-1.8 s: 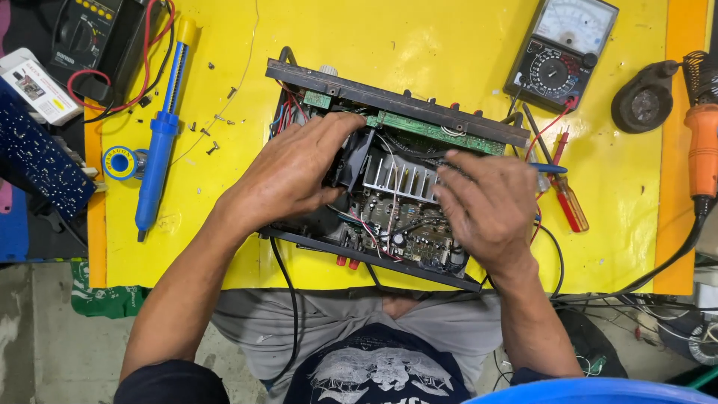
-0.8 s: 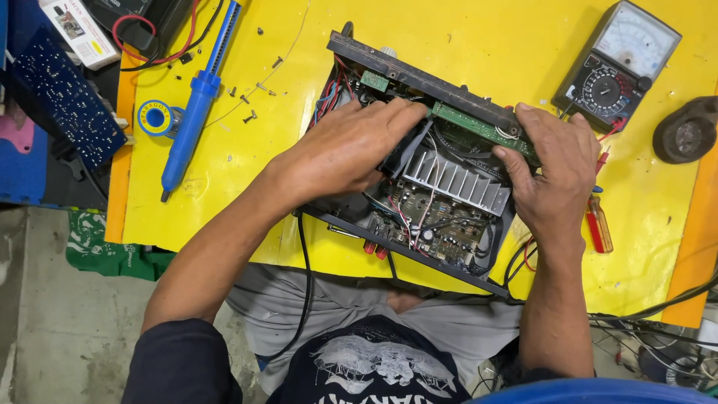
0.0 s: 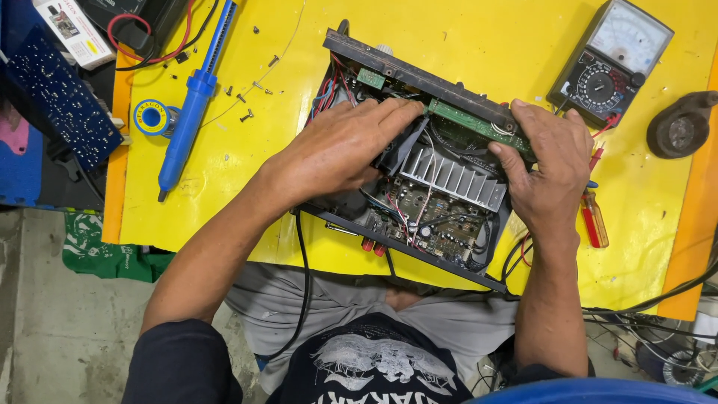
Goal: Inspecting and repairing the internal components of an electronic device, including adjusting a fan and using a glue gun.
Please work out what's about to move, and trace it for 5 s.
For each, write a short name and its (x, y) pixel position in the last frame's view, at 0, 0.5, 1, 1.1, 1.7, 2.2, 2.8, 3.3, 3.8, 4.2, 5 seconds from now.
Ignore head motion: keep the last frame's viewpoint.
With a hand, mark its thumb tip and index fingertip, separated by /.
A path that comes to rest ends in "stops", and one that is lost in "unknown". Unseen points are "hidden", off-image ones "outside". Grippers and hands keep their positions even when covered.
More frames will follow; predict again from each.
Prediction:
black cooling fan with green sticker: (403, 144) (393, 153) (386, 159) (386, 158) (373, 157) (377, 156) (384, 156) (384, 150) (393, 150) (393, 150) (367, 145)
left hand: (373, 181)/(419, 105) (371, 193)/(412, 112) (366, 197)/(401, 120) (366, 199)/(407, 122) (365, 202)/(387, 115) (367, 198)/(395, 113) (370, 198)/(403, 117) (372, 188)/(404, 113) (371, 189)/(412, 115) (361, 181)/(411, 114) (333, 175)/(370, 97)
right hand: (492, 143)/(513, 110) (490, 144)/(512, 110) (490, 144)/(513, 111) (490, 144)/(513, 109) (491, 145)/(514, 109) (537, 149)/(556, 117) (487, 207)/(493, 196) (499, 254)/(492, 245) (453, 282)/(448, 265) (446, 276)/(446, 262) (449, 278)/(448, 265)

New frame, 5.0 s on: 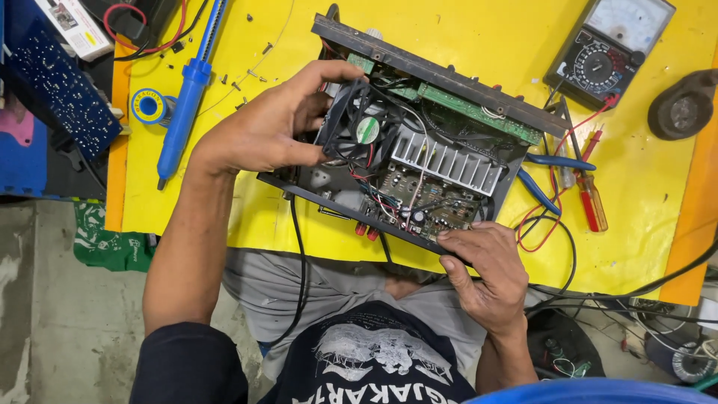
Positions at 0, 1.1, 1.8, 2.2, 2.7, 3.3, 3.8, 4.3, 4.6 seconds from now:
black cooling fan with green sticker: (358, 126) (372, 131) (386, 134) (397, 134) (393, 127) (379, 135) (379, 152) (384, 168) (365, 156)
left hand: (326, 156)/(360, 77) (347, 163)/(389, 87) (367, 168)/(402, 93) (368, 149)/(398, 112) (370, 164)/(405, 80) (369, 170)/(396, 88) (359, 187)/(364, 108) (371, 192)/(371, 106) (360, 167)/(365, 117)
right hand: (443, 258)/(442, 246) (435, 267)/(438, 247) (434, 267)/(435, 247) (430, 264)/(432, 247) (427, 263)/(432, 245) (431, 263)/(433, 246) (442, 186)/(433, 148) (416, 181)/(417, 163) (542, 267)/(538, 244)

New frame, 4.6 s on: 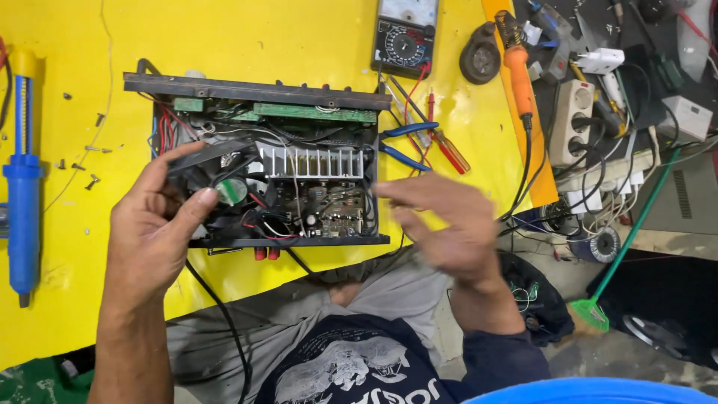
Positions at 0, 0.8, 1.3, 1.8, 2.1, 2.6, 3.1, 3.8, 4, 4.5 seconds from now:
black cooling fan with green sticker: (219, 183) (205, 177) (208, 174) (200, 173) (197, 171) (211, 160) (214, 162) stops
gray glue gun with blue trigger: (558, 36) (569, 40) (647, 31) (666, 132) (542, 128) (338, 142) (329, 149) (332, 149) (334, 150) (332, 157)
left hand: (217, 194)/(204, 148) (194, 182)/(176, 140) (197, 180)/(179, 136) (185, 175)/(172, 134) (179, 167)/(178, 134) (180, 158)/(184, 128) (184, 158)/(193, 131) (184, 159)/(193, 133) stops
right hand: (390, 216)/(382, 199) (564, 53)/(596, 49) (636, 74)/(678, 59) (672, 154)/(691, 138) (505, 196)/(512, 130) (340, 166)/(324, 150) (332, 174)/(324, 181) (340, 177)/(334, 177) (341, 175)/(335, 177) (339, 182)/(327, 160)

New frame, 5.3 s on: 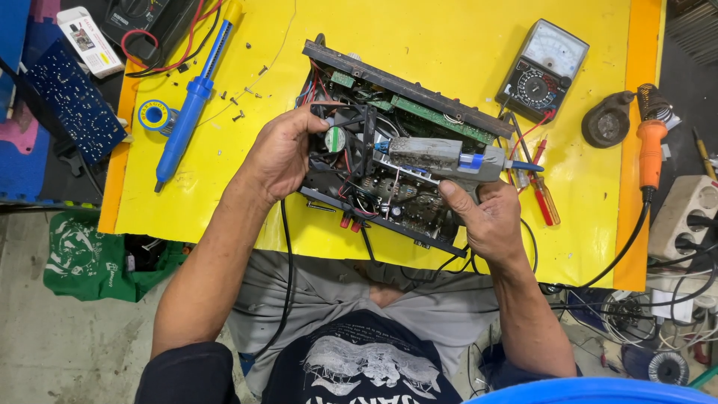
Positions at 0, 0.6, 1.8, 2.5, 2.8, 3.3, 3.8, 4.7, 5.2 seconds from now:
right hand: (446, 190)/(440, 179) (444, 184)/(441, 164) (448, 187)/(443, 165) (447, 188)/(445, 176) (455, 189)/(452, 182) (446, 184)/(444, 183) (453, 194)/(451, 184) (448, 192)/(446, 174) (449, 191)/(446, 176)

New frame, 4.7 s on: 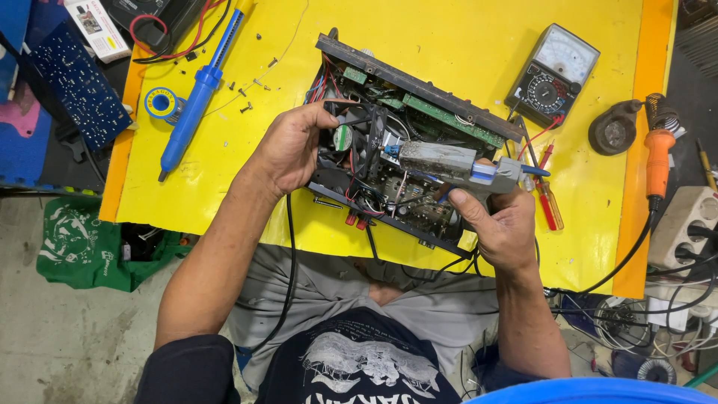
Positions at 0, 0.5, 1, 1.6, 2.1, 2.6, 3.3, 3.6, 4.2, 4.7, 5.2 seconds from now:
right hand: (456, 194)/(455, 175) (458, 193)/(456, 177) (456, 190)/(453, 180) (456, 190)/(456, 168) (457, 198)/(456, 180) (453, 194)/(451, 181) (455, 191)/(456, 181) (456, 186)/(455, 180) (449, 194)/(450, 181) (454, 196)/(452, 184) (463, 198)/(465, 187)

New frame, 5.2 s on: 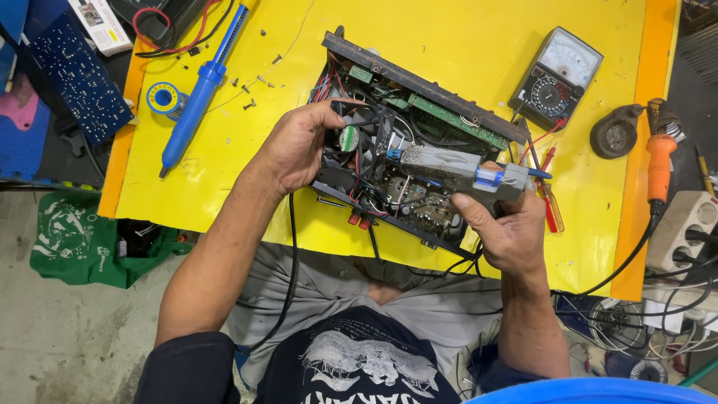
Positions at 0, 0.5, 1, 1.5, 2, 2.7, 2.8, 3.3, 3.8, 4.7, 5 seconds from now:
black cooling fan with green sticker: (353, 138) (354, 138) (353, 138) (353, 139) (352, 140) (349, 114) (350, 111) (365, 118) (377, 117) (393, 121) (396, 123)
gray glue gun with blue trigger: (470, 172) (474, 171) (480, 165) (475, 169) (475, 164) (480, 170) (496, 171) (514, 169) (523, 169) (533, 178) (534, 182)
left hand: (337, 122)/(356, 107) (338, 121)/(358, 104) (336, 122)/(357, 103) (337, 122)/(359, 104) (335, 123)/(357, 105) (333, 108)/(340, 85) (342, 102)/(347, 78) (377, 120)/(361, 75) (380, 121)/(365, 81) (376, 128)/(380, 116) (367, 128)/(383, 117)
right hand: (468, 198)/(470, 188) (464, 194)/(466, 192) (465, 194)/(468, 180) (461, 195)/(462, 177) (460, 195)/(461, 176) (467, 191)/(467, 173) (481, 193)/(470, 188) (509, 190)/(502, 169) (517, 192)/(511, 168) (526, 202)/(515, 181) (526, 208)/(517, 182)

